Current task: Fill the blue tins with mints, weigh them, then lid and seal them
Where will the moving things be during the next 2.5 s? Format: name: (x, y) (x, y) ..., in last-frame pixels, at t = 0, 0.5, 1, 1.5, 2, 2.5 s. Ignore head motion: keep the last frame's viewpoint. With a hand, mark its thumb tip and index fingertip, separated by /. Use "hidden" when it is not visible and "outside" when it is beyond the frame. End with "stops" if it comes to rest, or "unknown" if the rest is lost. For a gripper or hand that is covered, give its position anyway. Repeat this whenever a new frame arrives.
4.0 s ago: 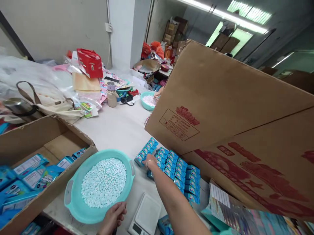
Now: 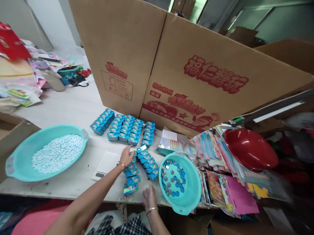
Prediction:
row of blue tins: (148, 163) (149, 168) (146, 176) stops
left hand: (134, 151)/(133, 146) (148, 152)/(146, 149) (139, 162)/(136, 152) (127, 161)/(124, 156) (126, 158)/(124, 152) (133, 160)/(134, 153)

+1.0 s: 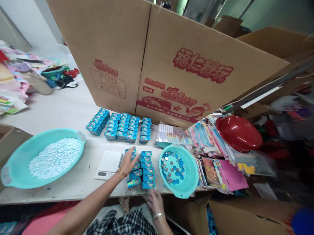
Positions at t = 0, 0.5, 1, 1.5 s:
left hand: (138, 157)/(135, 149) (127, 158)/(124, 154) (126, 154)/(123, 150) (133, 156)/(133, 149)
right hand: (151, 187)/(151, 189) (136, 172)/(140, 163) (135, 183)/(134, 189) (130, 177)/(132, 177)

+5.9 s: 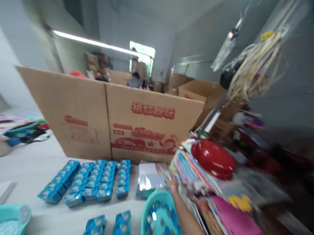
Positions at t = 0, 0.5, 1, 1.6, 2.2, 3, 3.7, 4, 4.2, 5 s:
holographic sticker sheet: hidden hidden (123, 226) outside outside outside outside outside outside outside

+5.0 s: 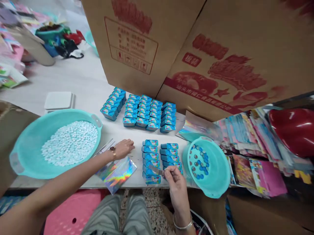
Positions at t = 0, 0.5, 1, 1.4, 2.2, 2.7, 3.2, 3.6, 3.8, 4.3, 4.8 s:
holographic sticker sheet: (114, 167) (110, 159) (110, 159) (110, 159) (110, 159) (113, 167) stops
holographic seal strip: (156, 170) (146, 158) (147, 147) (149, 143) stops
left hand: (136, 154)/(135, 153) (140, 152)/(142, 157) (142, 143)/(141, 148) (144, 140)/(143, 144) (144, 142)/(142, 143) (123, 164)/(123, 152) (121, 159)/(124, 151) stops
right hand: (166, 170)/(165, 173) (153, 152)/(153, 155) (153, 144)/(153, 147) (154, 141)/(154, 143) (156, 140)/(157, 138) (128, 165)/(131, 157) (128, 164)/(128, 157) (126, 167)/(126, 160) (126, 167)/(125, 163) (127, 162)/(127, 158) (128, 160)/(126, 161)

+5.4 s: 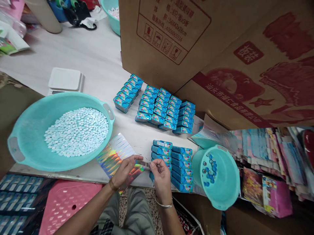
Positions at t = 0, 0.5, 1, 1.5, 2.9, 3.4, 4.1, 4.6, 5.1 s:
holographic sticker sheet: (118, 160) (118, 160) (118, 160) (118, 160) (123, 157) (125, 160) (118, 174) (105, 178) (108, 172)
holographic seal strip: (143, 163) (161, 152) (161, 150) stops
left hand: (135, 158)/(142, 159) (157, 148)/(155, 151) (157, 147)/(155, 151) (145, 148)/(145, 143) (128, 156)/(138, 149) (129, 156)/(140, 150) (134, 161)/(135, 159) (136, 166)/(135, 167) (137, 164)/(134, 166)
right hand: (152, 162)/(152, 164) (168, 150)/(167, 152) (168, 149)/(166, 151) (172, 156)/(173, 151) unknown

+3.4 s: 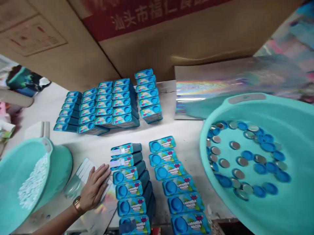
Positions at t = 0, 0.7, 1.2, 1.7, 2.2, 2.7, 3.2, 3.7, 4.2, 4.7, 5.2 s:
holographic sticker sheet: (92, 195) (72, 218) (60, 228) (66, 219) (68, 215) (66, 216) (69, 216) (70, 214) (72, 214) (73, 213) (74, 212)
left hand: (104, 183)/(110, 172) (97, 193)/(102, 189) (97, 202)/(103, 201) (100, 197)/(105, 198) stops

